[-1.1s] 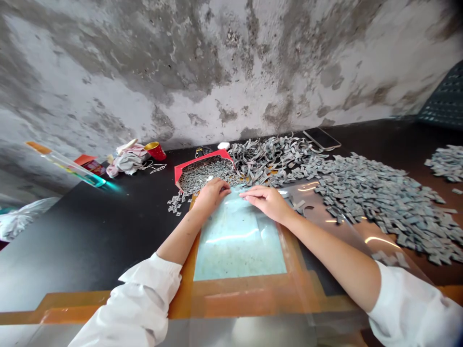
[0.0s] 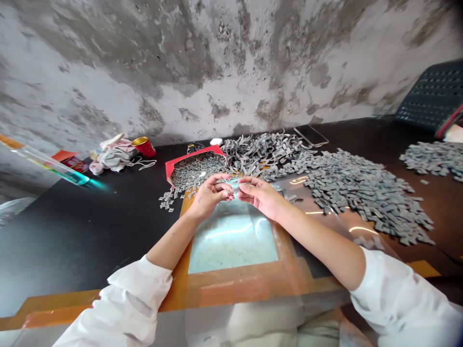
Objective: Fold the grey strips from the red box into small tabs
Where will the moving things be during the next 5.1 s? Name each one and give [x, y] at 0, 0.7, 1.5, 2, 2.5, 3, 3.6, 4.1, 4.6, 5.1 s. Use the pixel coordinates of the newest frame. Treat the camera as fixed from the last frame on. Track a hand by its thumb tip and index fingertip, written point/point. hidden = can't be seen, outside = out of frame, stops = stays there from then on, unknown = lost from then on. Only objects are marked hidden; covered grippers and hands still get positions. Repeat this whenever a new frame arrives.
left hand: [231, 193]/[229, 178] [234, 192]/[229, 190] [234, 190]/[233, 193] [235, 193]/[234, 192] [238, 194]/[235, 195] [238, 195]/[231, 188] [237, 197]/[227, 189] [240, 198]/[239, 192] [236, 196]/[237, 193] [237, 195]/[234, 190]
right hand: [241, 187]/[242, 182] [238, 190]/[243, 188] [239, 192]/[234, 187] [238, 196]/[234, 191] [242, 194]/[236, 189] [239, 196]/[235, 192] [239, 199]/[235, 197] [241, 193]/[238, 181] [242, 192]/[246, 181] [240, 192]/[238, 191]

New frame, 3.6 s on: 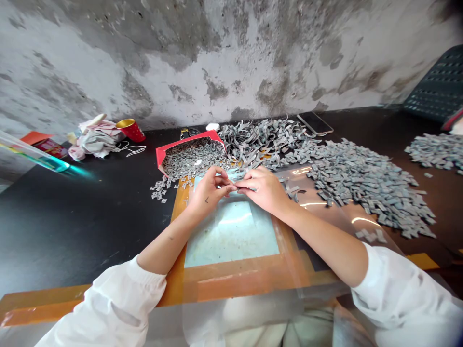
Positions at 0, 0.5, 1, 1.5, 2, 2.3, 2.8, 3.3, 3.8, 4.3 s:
left hand: [236, 188]/[225, 179] [239, 190]/[238, 182] [235, 187]/[236, 184] [236, 186]/[232, 181] [236, 189]/[225, 174] [227, 178]/[232, 179] [235, 184]/[233, 185] [236, 184]/[234, 185] [236, 184]/[235, 186] [232, 177]/[229, 180]
right hand: [238, 190]/[234, 188] [241, 184]/[237, 171] [242, 183]/[246, 171] [239, 183]/[237, 182] [236, 187]/[230, 186] [238, 181]/[235, 178] [238, 181]/[234, 179] [239, 182]/[236, 179] [238, 183]/[235, 183] [243, 179]/[245, 163]

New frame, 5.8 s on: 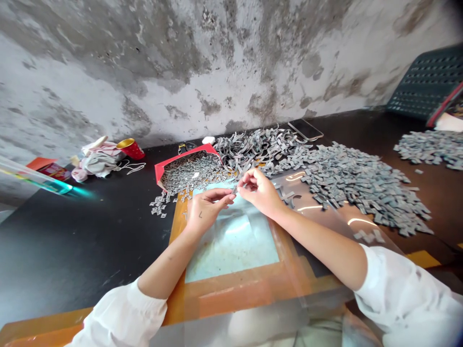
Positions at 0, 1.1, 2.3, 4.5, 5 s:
left hand: [234, 196]/[230, 193] [230, 198]/[229, 194] [200, 183]/[203, 180] unknown
right hand: [239, 189]/[244, 183] [233, 195]/[231, 192] [261, 178]/[254, 174] [244, 198]/[238, 191] [243, 200]/[237, 193]

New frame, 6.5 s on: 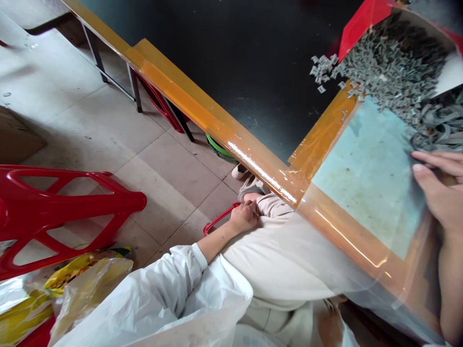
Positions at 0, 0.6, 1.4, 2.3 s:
left hand: [255, 219]/[258, 204] [250, 216]/[257, 198] [247, 218]/[254, 201] [258, 206]/[261, 203]

